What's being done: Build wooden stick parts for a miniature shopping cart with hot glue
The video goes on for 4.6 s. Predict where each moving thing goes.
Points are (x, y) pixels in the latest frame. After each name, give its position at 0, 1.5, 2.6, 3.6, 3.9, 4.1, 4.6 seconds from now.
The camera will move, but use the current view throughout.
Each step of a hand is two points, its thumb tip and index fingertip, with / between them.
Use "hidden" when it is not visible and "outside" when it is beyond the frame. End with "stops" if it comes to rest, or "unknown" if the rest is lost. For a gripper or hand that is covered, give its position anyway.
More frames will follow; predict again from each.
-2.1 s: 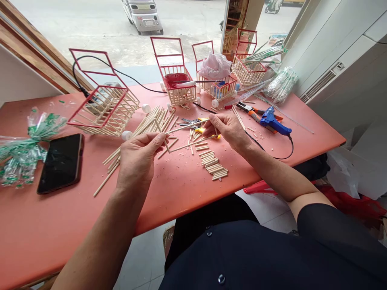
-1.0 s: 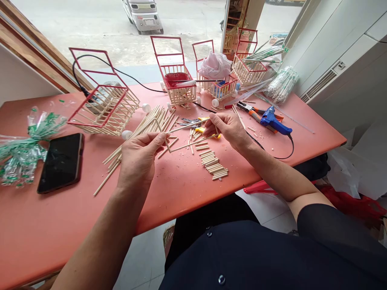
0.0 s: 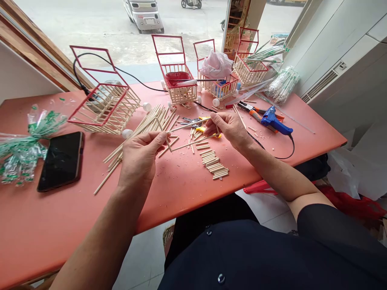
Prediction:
left hand: (172, 134)/(166, 136) (172, 134)/(167, 136) (171, 135)/(167, 135) (171, 134)/(165, 125) (171, 134)/(170, 134) (171, 134)/(171, 138) (162, 130)/(160, 128)

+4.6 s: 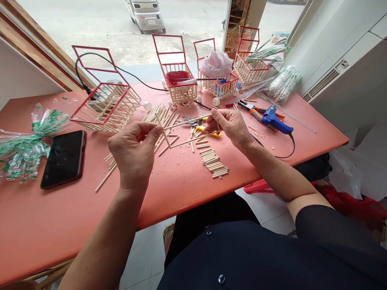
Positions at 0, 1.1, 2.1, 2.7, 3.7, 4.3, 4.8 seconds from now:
rectangular wooden stick frame: (190, 131) (190, 132) (190, 134) (191, 132) (167, 111) (170, 162) (169, 170)
left hand: (161, 128)/(160, 126) (161, 125)/(165, 126) (166, 130)/(161, 128) (169, 132)/(164, 135) (145, 121)/(136, 126) (150, 172)/(143, 176) (157, 182)/(153, 194)
right hand: (206, 102)/(206, 122) (205, 103)/(206, 123) (202, 105)/(205, 124) (206, 103)/(206, 122) (199, 133)/(198, 135) (206, 144)/(206, 149) (208, 138)/(209, 144)

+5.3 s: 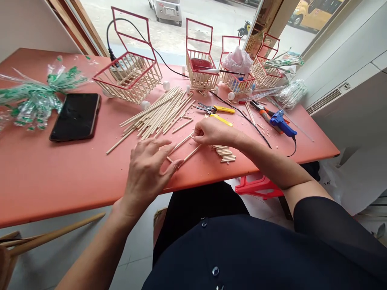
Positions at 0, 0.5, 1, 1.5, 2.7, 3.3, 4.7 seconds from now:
left hand: (180, 157)/(179, 144) (184, 160)/(187, 154) (184, 160)/(187, 155) (185, 161)/(185, 151) (183, 160)/(180, 151) (182, 158)/(176, 152) (183, 162)/(176, 152)
right hand: (199, 138)/(199, 142) (198, 138)/(199, 142) (197, 139)/(200, 143) (192, 143)/(196, 148) (187, 146)/(190, 151) (182, 151)/(185, 154) (206, 134)/(205, 137)

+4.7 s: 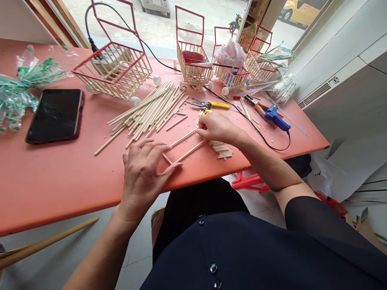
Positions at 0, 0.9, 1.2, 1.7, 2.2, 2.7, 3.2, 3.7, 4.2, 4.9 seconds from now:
rectangular wooden stick frame: (186, 146) (185, 146) (184, 145) (185, 146) (183, 143) (188, 131) (198, 116) (203, 102) (214, 103) (206, 104)
left hand: (179, 160)/(171, 150) (179, 160)/(172, 153) (172, 156)/(170, 147) (151, 150)/(155, 148) (149, 148)/(149, 146) (171, 132)/(166, 136) (174, 114)/(169, 118) (179, 97)/(173, 104) (197, 98)/(191, 106) (190, 98)/(186, 106)
right hand: (202, 130)/(201, 134) (201, 131)/(200, 135) (215, 117)/(216, 124) (211, 120)/(214, 122) (203, 129)/(204, 133) (205, 117)/(206, 119) (203, 100)/(211, 111) (217, 88)/(217, 103) (230, 90)/(225, 105) (226, 94)/(221, 109)

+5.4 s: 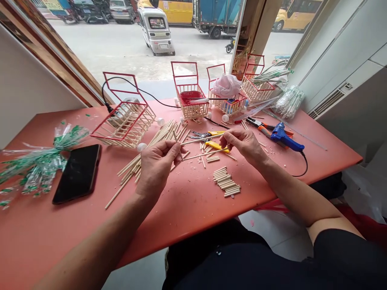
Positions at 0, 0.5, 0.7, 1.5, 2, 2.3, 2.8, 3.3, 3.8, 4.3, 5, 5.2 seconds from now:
rectangular wooden stick frame: (203, 148) (204, 147) (203, 148) (204, 149) (205, 146) (203, 147) (215, 165) (216, 165) (212, 162) stops
left hand: (183, 144)/(184, 151) (188, 143)/(186, 148) (187, 143)/(185, 149) (184, 145)/(185, 150) (191, 146)/(187, 142) (188, 145)/(184, 144) (200, 156)/(197, 156) (205, 158)/(200, 160) (203, 156)/(201, 160) (198, 155)/(199, 155) (198, 154)/(195, 158) (196, 152)/(193, 156)
right hand: (221, 132)/(220, 143) (223, 130)/(221, 141) (221, 133)/(219, 142) (222, 132)/(218, 145) (225, 129)/(221, 141) (226, 129)/(221, 143) (208, 141)/(211, 141) (198, 147)/(201, 149) (197, 148)/(200, 150) (196, 146)/(199, 152) (180, 177)/(183, 183) (182, 194)/(190, 203)

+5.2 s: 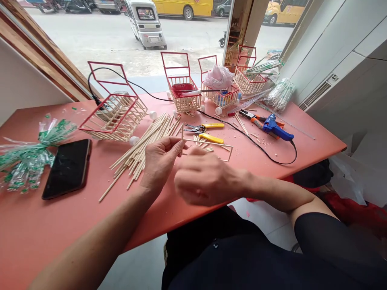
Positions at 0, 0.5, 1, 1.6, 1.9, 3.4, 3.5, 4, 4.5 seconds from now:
rectangular wooden stick frame: (206, 150) (203, 146) (196, 137) (196, 139) (196, 139) (198, 139) (198, 139) (202, 134) (200, 136)
left hand: (189, 142)/(187, 146) (185, 139)/(182, 142) (177, 136)/(177, 139) (174, 135)/(175, 139) (174, 134)/(174, 138) (181, 131)/(177, 143) (181, 133)/(178, 141) (181, 129)/(178, 138) (180, 139)/(179, 143)
right hand: (176, 180)/(184, 190) (218, 110)/(216, 121) (214, 124)/(215, 133) (212, 123)/(214, 135) (213, 121)/(213, 134) (215, 119)/(217, 133) (215, 119)/(216, 133) (219, 113)/(218, 129) (218, 115)/(217, 130)

